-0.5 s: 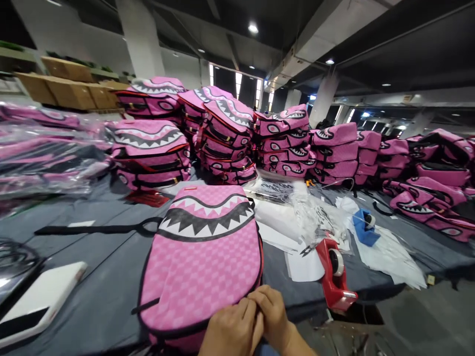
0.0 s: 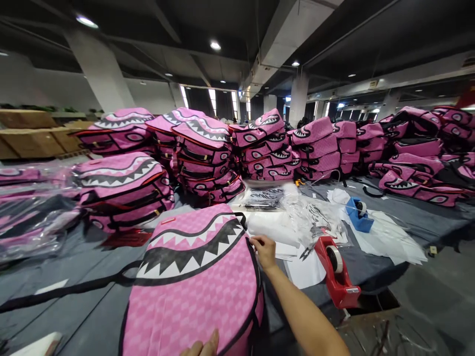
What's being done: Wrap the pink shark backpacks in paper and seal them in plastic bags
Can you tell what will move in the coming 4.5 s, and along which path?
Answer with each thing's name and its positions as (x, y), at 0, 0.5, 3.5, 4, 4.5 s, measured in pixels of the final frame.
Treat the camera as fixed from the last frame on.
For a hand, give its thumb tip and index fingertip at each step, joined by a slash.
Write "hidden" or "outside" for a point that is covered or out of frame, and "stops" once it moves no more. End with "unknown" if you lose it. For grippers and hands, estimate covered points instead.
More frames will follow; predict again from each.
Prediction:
pink shark backpack: (193, 292) (188, 284) (178, 288) stops
thin white paper sheet: (306, 269) (306, 269) (300, 267) (273, 317) outside
right hand: (250, 235)/(248, 241) (254, 337)/(251, 319) (297, 268)/(298, 271) (259, 355)/(253, 341) outside

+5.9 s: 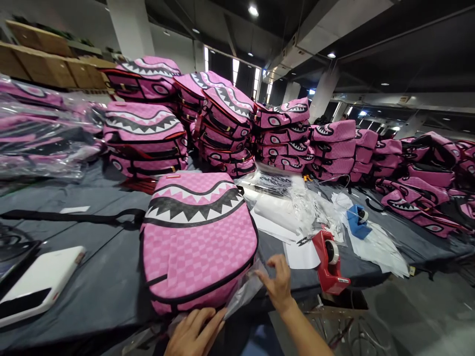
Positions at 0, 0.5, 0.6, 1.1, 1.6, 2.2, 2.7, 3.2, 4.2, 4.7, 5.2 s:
pink shark backpack: (199, 242) (200, 241) (201, 242) (195, 242) (183, 233) (186, 237) (190, 240) stops
thin white paper sheet: (241, 292) (228, 307) (229, 307) (216, 306) (197, 278) (206, 294) (211, 302) (210, 305) (203, 318) (224, 302) (226, 301)
right hand: (255, 270)/(261, 266) (244, 295)/(249, 293) (244, 296)/(250, 293) (241, 296)/(233, 289) (221, 272)/(223, 264) (232, 281)/(228, 284) (230, 291)/(225, 289) (223, 292)/(227, 291) (231, 299)/(233, 300) (229, 295)/(236, 285) (234, 282)/(233, 283)

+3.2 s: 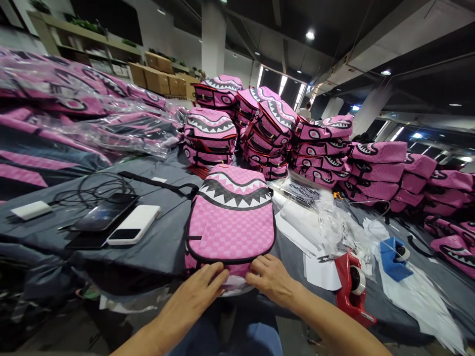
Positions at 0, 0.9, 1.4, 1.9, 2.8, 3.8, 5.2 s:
thin white paper sheet: (235, 285) (229, 294) (244, 288) (246, 288) (254, 278) (234, 283) hidden
left hand: (218, 281)/(228, 272) (212, 306)/(215, 311) (238, 295)/(234, 300) (241, 295)/(236, 299) (245, 289)/(238, 294) (202, 277)/(221, 279) unknown
right hand: (246, 278)/(249, 278) (252, 287)/(252, 289) (250, 283)/(257, 276) (255, 274)/(253, 274) (269, 254)/(266, 264) (245, 284)/(250, 279) (341, 295)/(340, 289)

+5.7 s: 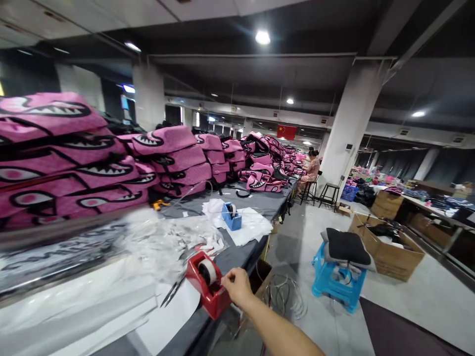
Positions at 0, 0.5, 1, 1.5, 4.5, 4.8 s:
thin white paper sheet: (169, 318) (169, 318) (169, 318) (169, 318) (161, 318) (131, 351)
piece of clear tape: (220, 281) outside outside outside hidden hidden
right hand: (223, 279)/(223, 286) outside outside outside (169, 311)/(174, 315) outside

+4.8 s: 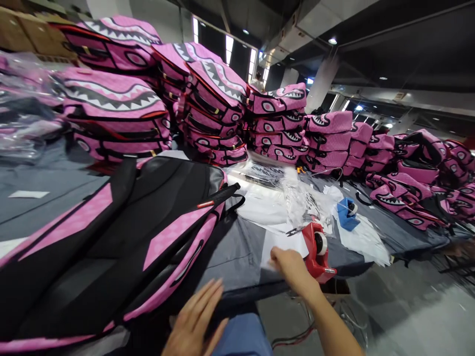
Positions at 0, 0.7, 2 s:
thin white paper sheet: (281, 249) (200, 320) outside
left hand: (231, 310)/(234, 281) (192, 339)/(187, 324) (118, 346)/(138, 332)
right hand: (269, 258)/(271, 261) (220, 296)/(221, 305) (143, 326)/(142, 322)

